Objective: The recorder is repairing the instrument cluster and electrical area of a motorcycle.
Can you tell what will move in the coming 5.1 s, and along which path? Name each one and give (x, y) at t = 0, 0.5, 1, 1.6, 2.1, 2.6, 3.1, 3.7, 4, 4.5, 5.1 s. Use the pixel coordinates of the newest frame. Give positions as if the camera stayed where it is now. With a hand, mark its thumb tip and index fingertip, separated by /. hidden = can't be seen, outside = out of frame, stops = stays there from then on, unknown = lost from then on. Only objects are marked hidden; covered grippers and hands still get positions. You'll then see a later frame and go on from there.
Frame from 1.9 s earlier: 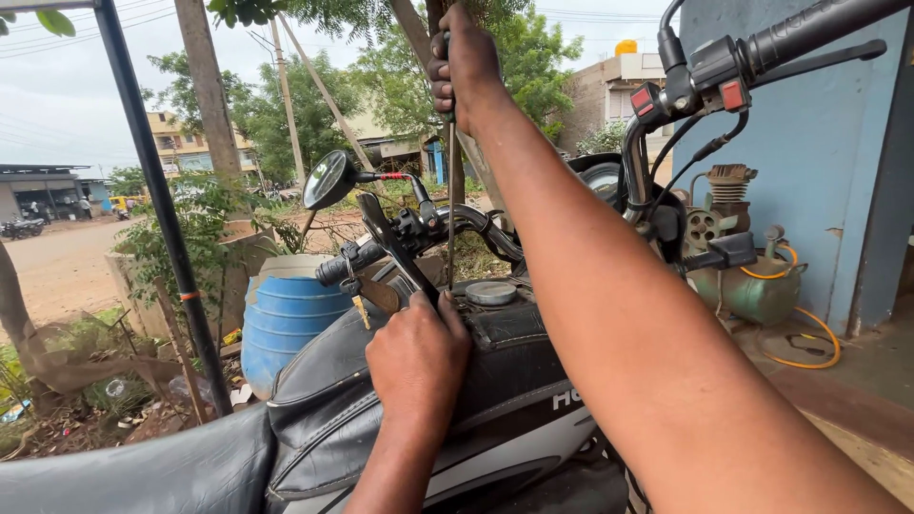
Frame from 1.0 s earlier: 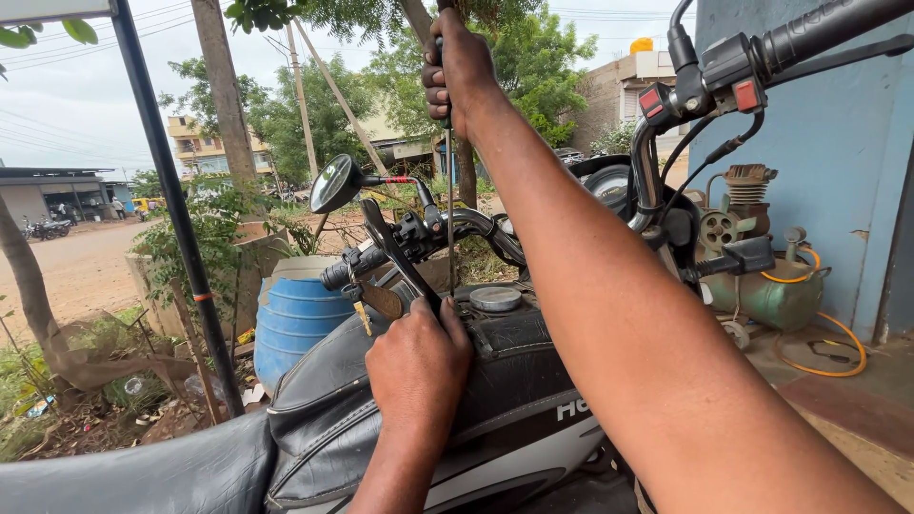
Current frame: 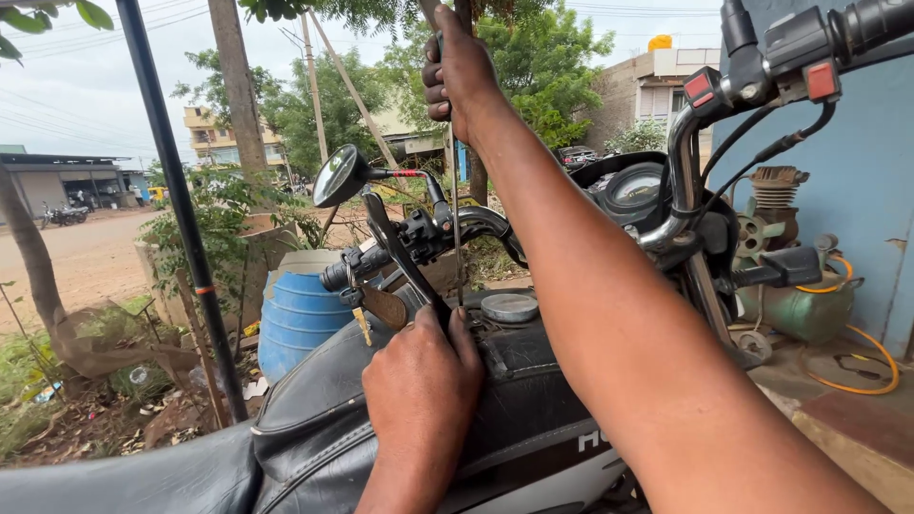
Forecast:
long green-handled screwdriver: (453, 157) (442, 154) (464, 164) (448, 157) (452, 153) (450, 160) (445, 161) (484, 162) (509, 152) (487, 155) (477, 157)
right hand: (434, 11)/(431, 56) outside/(426, 46) outside/(443, 45) (423, 4)/(432, 43) outside/(434, 46) (431, 29)/(439, 54) outside/(423, 45) (489, 21)/(494, 52) outside/(521, 30) outside/(484, 23) outside/(471, 32)

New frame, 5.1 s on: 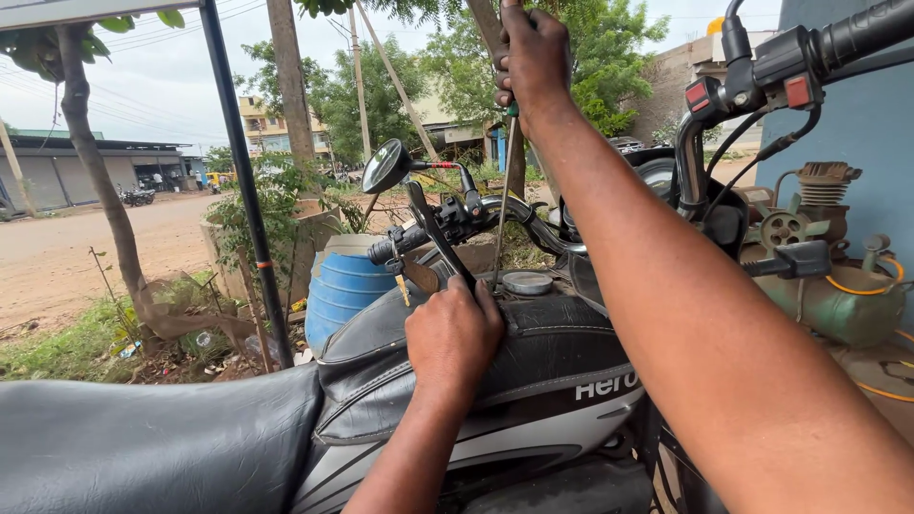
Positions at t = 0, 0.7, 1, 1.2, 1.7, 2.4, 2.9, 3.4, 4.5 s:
long green-handled screwdriver: (510, 148) (515, 147) (513, 147) (513, 145) (494, 144) (485, 139) (489, 146) (480, 142) (499, 150)
right hand: outside/(509, 40) outside/(514, 38) outside/(513, 39) outside/(512, 35) outside/(474, 31) (475, 10)/(464, 42) (463, 9)/(460, 39) outside/(429, 38) (488, 2)/(489, 42)

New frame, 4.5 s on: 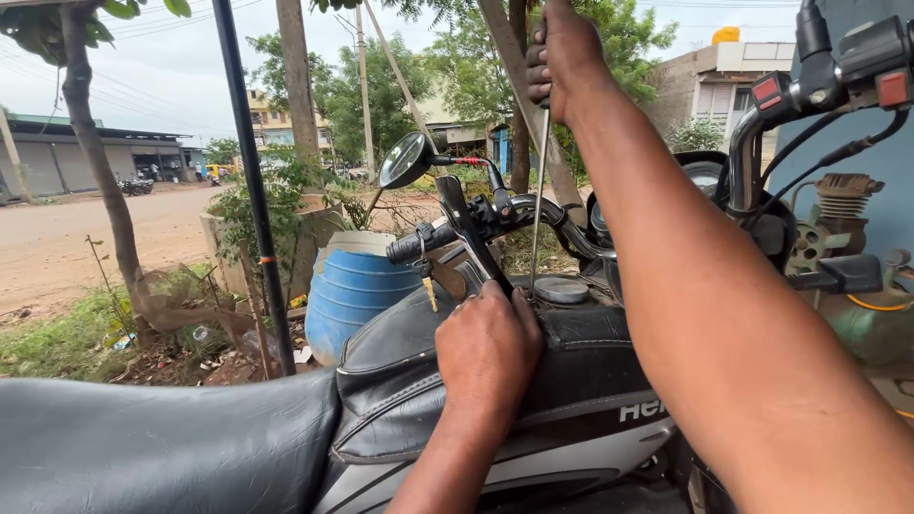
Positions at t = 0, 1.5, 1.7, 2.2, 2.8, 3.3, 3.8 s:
long green-handled screwdriver: (543, 150) (529, 137) (538, 137) (536, 139) (536, 143) (519, 141) (512, 148)
right hand: outside/(540, 36) (512, 5)/(514, 32) outside/(553, 24) (540, 8)/(542, 34) (540, 9)/(541, 39) outside/(518, 42) outside/(481, 36)

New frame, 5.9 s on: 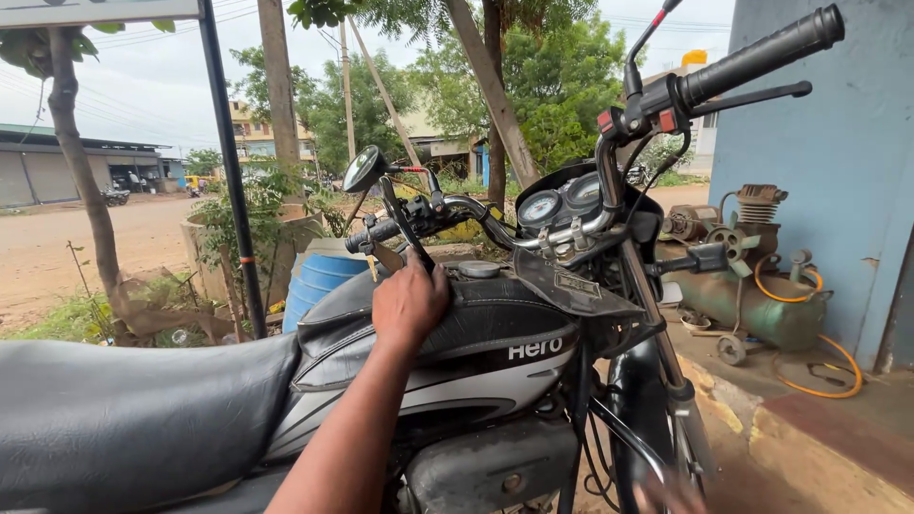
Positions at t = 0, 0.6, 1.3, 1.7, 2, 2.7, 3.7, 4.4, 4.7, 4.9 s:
black hinged fuel tank lid: (404, 224) (404, 228) (485, 234) (498, 250) (504, 251) (497, 270) hidden hidden hidden hidden
keys with brown leather fob: (380, 258) (380, 258) (380, 258) (380, 258) (380, 258) (380, 258) (501, 226) hidden hidden hidden
worn black and white tank cover flap: (571, 288) (567, 239) (578, 248) (614, 248) (621, 245) (616, 247) (612, 244) stops
left hand: (440, 268)/(407, 251) (440, 268)/(402, 246) (452, 270)/(455, 242) (459, 270)/(456, 258) (457, 272)/(455, 261) (460, 273)/(453, 267) (503, 224)/(489, 215) (533, 229)/(514, 219) (516, 206)/(509, 221) (514, 207)/(505, 220)

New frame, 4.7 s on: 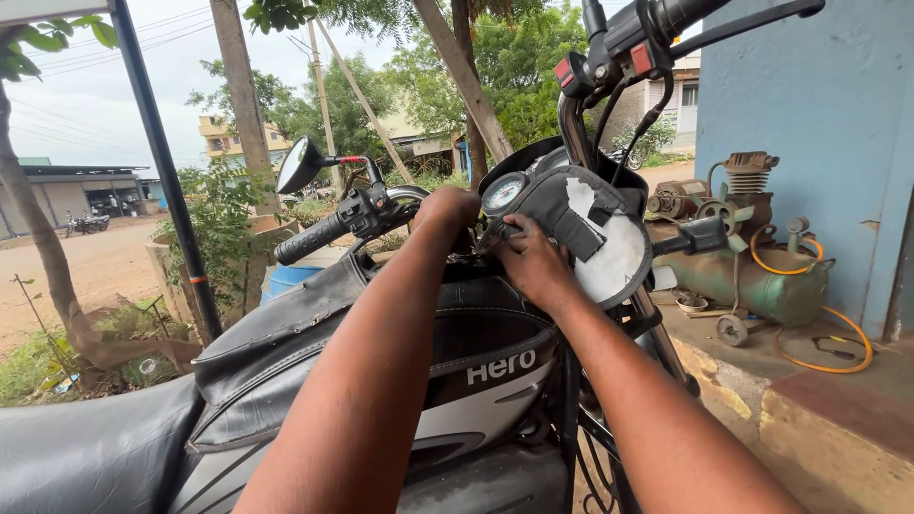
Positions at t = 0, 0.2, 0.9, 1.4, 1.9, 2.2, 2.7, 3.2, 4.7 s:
left hand: (473, 204)/(468, 222) (472, 205)/(463, 221) (471, 245)/(473, 240) (455, 246)/(478, 219) (467, 252)/(479, 226) (469, 250)/(475, 229) (470, 246)/(478, 230) stops
right hand: (493, 241)/(498, 247) (492, 243)/(498, 255) (495, 252)/(499, 258) (494, 253)/(502, 268) stops

